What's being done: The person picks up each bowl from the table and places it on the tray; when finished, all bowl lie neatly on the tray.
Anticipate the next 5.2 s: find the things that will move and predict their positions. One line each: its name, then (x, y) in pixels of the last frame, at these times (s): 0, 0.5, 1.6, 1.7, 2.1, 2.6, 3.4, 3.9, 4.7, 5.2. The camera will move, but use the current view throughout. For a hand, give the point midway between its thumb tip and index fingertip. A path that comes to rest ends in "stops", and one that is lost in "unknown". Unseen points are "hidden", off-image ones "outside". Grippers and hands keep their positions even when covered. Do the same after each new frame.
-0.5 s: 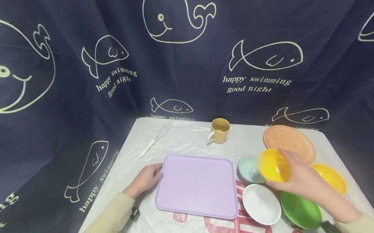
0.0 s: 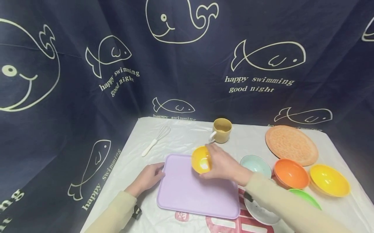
yellow bowl: (203, 161) (180, 161) (177, 159) stops
yellow bowl: (330, 181) (330, 181) (330, 181) (330, 181) (330, 181) (330, 181) (331, 180) (334, 177) (242, 168) (193, 187)
right hand: (207, 160) (183, 161) (191, 154) (199, 152) (257, 150) (331, 168) (338, 179) (341, 175) (245, 167) (196, 188)

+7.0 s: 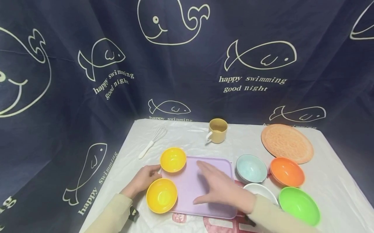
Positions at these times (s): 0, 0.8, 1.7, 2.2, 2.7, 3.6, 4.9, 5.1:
green bowl: (299, 206) (299, 206) (303, 203) (265, 169) (206, 163) (196, 162) stops
right hand: (200, 182) (299, 199) (306, 202) (267, 169) (211, 163) (200, 162) (281, 161) (290, 169)

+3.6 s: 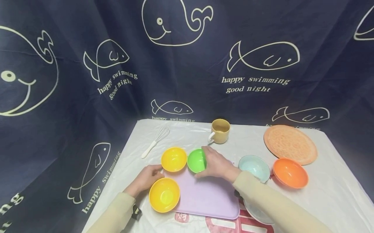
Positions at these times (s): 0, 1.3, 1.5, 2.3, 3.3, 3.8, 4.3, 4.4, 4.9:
orange bowl: (290, 173) (290, 173) (289, 172) (289, 172) (218, 181) (198, 197) stops
right hand: (202, 162) (284, 162) (293, 169) (292, 172) (222, 181) (201, 196) (196, 197) (197, 197) (224, 196)

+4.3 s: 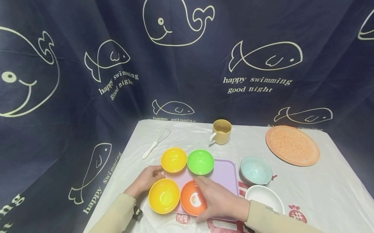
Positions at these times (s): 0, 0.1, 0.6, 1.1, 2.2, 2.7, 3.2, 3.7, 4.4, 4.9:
white bowl: (265, 197) (265, 197) (265, 197) (268, 205) (261, 207) (236, 201) (231, 202) stops
right hand: (198, 198) (198, 198) (226, 198) (264, 202) (260, 208) (237, 202) (233, 205) (234, 206) (265, 174) (258, 171)

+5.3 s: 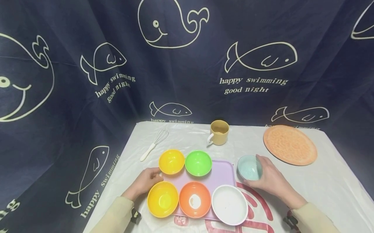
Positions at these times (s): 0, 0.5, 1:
light blue bowl: (250, 169) (232, 163) (226, 164)
right hand: (254, 168) (237, 162) (229, 164)

